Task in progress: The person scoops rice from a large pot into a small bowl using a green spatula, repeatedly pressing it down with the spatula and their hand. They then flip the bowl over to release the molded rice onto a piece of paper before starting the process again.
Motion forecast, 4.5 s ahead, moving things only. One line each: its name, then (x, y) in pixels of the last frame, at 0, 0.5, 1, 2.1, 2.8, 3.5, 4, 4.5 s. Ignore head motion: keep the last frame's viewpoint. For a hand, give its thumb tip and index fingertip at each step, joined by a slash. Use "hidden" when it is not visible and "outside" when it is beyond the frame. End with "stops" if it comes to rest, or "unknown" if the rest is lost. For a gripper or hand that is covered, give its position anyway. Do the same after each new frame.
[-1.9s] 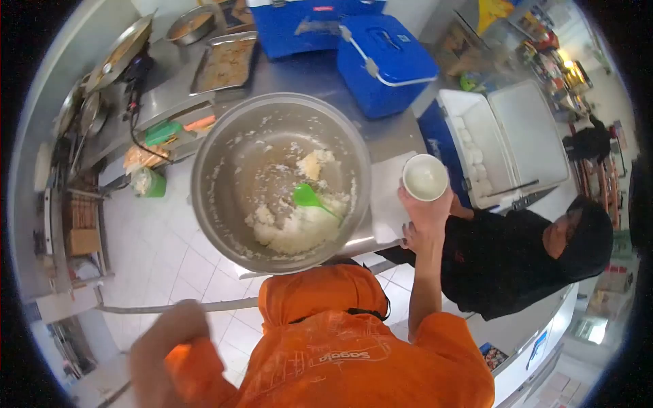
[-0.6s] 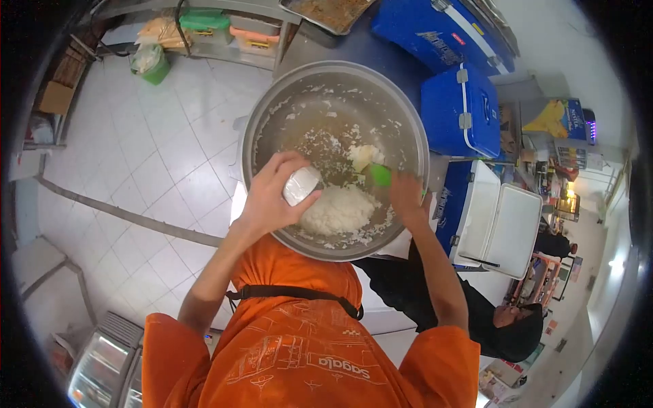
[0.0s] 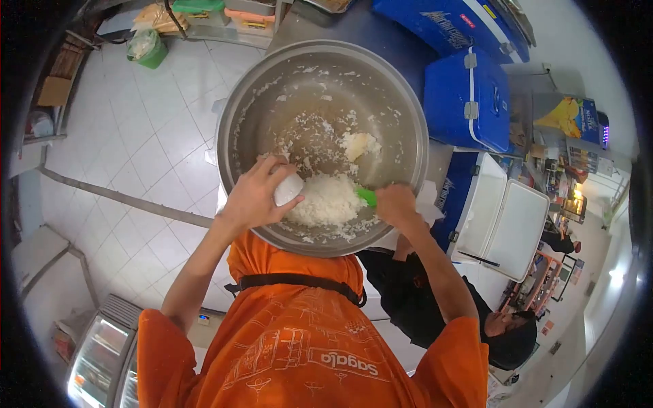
small white bowl: (289, 189) (284, 182) (282, 178) (328, 172) (298, 179) (267, 182) (296, 177) (305, 156)
green rice spatula: (367, 196) (356, 206) (335, 210) (325, 175) (319, 174) (342, 205) (341, 174) (330, 154)
left hand: (298, 194)/(295, 167) (296, 187)/(289, 163) (295, 183)/(286, 157) (304, 143)/(328, 146) (284, 150)/(301, 149) (246, 152)/(264, 148) (283, 149)/(301, 149) (290, 131)/(313, 131)
right hand: (382, 200)/(383, 197) (370, 207)/(371, 206) (355, 217)/(350, 212) (327, 227)/(344, 188) (345, 196)/(347, 196) (362, 206)/(356, 202) (360, 199)/(356, 175) (343, 189)/(344, 172)

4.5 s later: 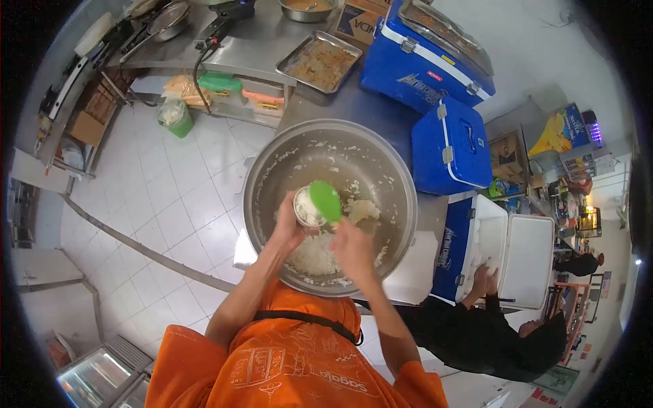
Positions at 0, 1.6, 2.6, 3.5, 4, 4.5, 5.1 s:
small white bowl: (309, 207) (394, 251) (312, 219) (282, 211) (293, 224) (299, 233) (275, 217)
green rice spatula: (326, 202) (369, 206) (348, 202) (324, 198) (357, 234) (350, 233) (339, 231)
left hand: (297, 188)/(315, 188) (301, 223)/(297, 212) (308, 206)/(312, 197) (291, 213)/(283, 192) (302, 229)/(295, 205) (304, 236)/(299, 214) (288, 218)/(278, 195)
right hand: (338, 228)/(339, 216) (393, 250)/(401, 236) (353, 213)/(353, 212) (339, 213)/(342, 207) (375, 235)/(373, 232) (367, 253)/(368, 254) (352, 243)/(351, 237)

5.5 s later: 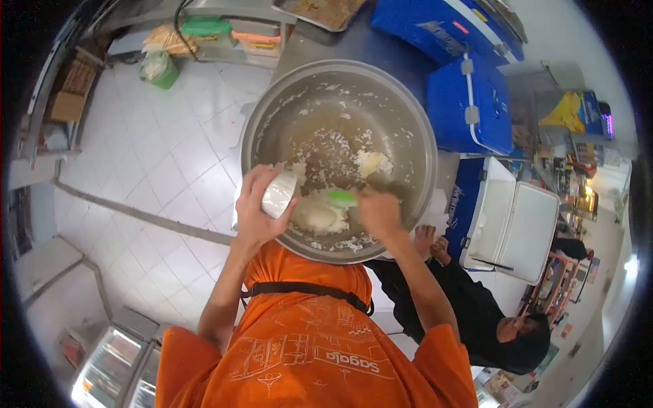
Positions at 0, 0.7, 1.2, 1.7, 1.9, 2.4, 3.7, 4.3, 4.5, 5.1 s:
small white bowl: (279, 194) (251, 188) (299, 190) (308, 188) (301, 197) (330, 191) (303, 182) (304, 190) stops
green rice spatula: (342, 197) (315, 220) (349, 198) (328, 220) (339, 218) (344, 177) (352, 190) (350, 221) (342, 224) (322, 221)
left hand: (292, 194)/(277, 167) (266, 188)/(246, 163) (314, 192)/(301, 166) (320, 190)/(310, 168) (300, 180)/(298, 172) (315, 167)/(338, 172) (285, 158)/(301, 155) (287, 167)/(303, 161) stops
right hand: (356, 209)/(352, 201) (343, 210)/(336, 205) (358, 207)/(355, 201) (348, 222)/(335, 214) (355, 219)/(341, 214) (362, 205)/(362, 180) (373, 195)/(372, 193) (373, 218)/(371, 217) (365, 223)/(365, 223) (348, 223)/(340, 217)

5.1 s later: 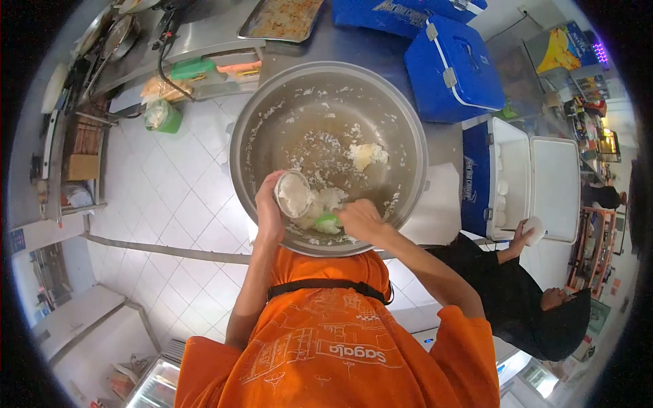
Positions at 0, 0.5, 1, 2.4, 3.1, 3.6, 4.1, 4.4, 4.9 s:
small white bowl: (292, 194) (290, 194) (317, 181) (386, 202) (449, 202) (307, 185) (252, 184) (245, 194) (243, 192)
green rice spatula: (328, 221) (336, 224) (317, 182) (332, 175) (332, 175) (332, 175) (326, 174) (322, 195) (327, 216)
left hand: (271, 176)/(287, 169) (270, 177)/(285, 169) (301, 163)/(319, 165) (306, 183)/(295, 162) (339, 191)/(335, 174) (290, 163)/(304, 166) (250, 174)/(243, 165) (242, 198)/(231, 176) (223, 196)/(232, 174)
right hand: (350, 217)/(341, 214) (356, 218)/(351, 219) (345, 209)/(341, 181) (412, 189)/(387, 174) (459, 201)/(456, 191) (347, 165)/(349, 154) (347, 180)/(347, 175) (342, 187)/(339, 183) (339, 211)/(338, 209)

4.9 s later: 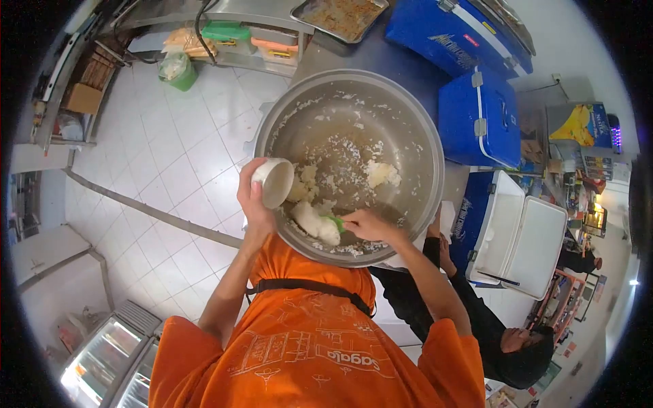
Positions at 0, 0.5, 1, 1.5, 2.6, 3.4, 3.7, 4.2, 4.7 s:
small white bowl: (272, 183) (332, 193) (276, 196) (279, 193) (294, 197) (327, 190) (328, 191) (286, 173) (277, 189)
green rice spatula: (334, 223) (354, 185) (334, 207) (334, 217) (353, 220) (364, 181) (335, 190) (360, 204) (321, 198)
left hand: (252, 181)/(262, 159) (319, 167)/(339, 173) (250, 188)/(266, 168) (251, 185)/(264, 167) (291, 181)/(294, 175) (316, 166)/(333, 171) (322, 166)/(337, 168) (281, 149)/(296, 150) (264, 164)/(277, 162)
right hand: (347, 221)/(345, 219) (378, 203)/(377, 190) (350, 215)/(343, 202) (354, 215)/(351, 210) (363, 226)/(352, 217) (374, 207)/(381, 179) (337, 212)/(340, 187) (366, 219)/(364, 201) (332, 203)/(333, 204)

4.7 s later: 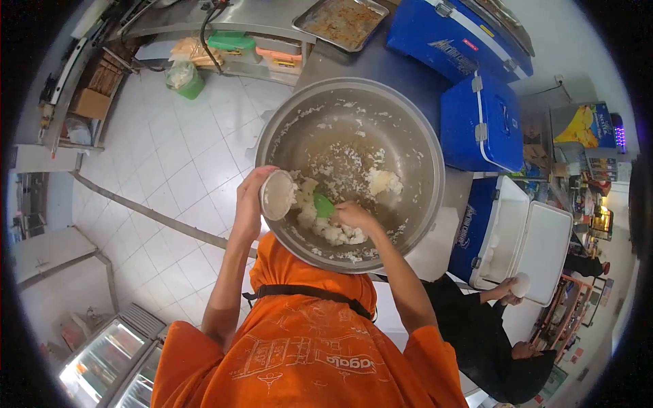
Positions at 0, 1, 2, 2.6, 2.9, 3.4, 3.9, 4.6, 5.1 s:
small white bowl: (276, 195) (323, 187) (445, 253) (422, 227) (348, 200) (289, 172) (252, 178) stops
green rice spatula: (323, 205) (327, 189) (384, 196) (384, 196) (386, 192) (360, 175) (356, 171) (300, 199) (306, 197)
left hand: (263, 171)/(276, 168) (309, 163)/(327, 166) (324, 194)/(322, 194) (379, 210)/(377, 204) (352, 186)/(356, 185) (296, 162)/(279, 150) (245, 176)/(234, 159) (251, 180)/(236, 160) (251, 179)/(236, 161)
right hand: (333, 210)/(335, 211) (354, 206)/(355, 206) (455, 253)/(459, 245) (448, 235)/(438, 219) (391, 202)/(395, 194) (352, 192)/(354, 184) (362, 192)/(365, 181) (321, 203)/(309, 188) (324, 201)/(320, 184)

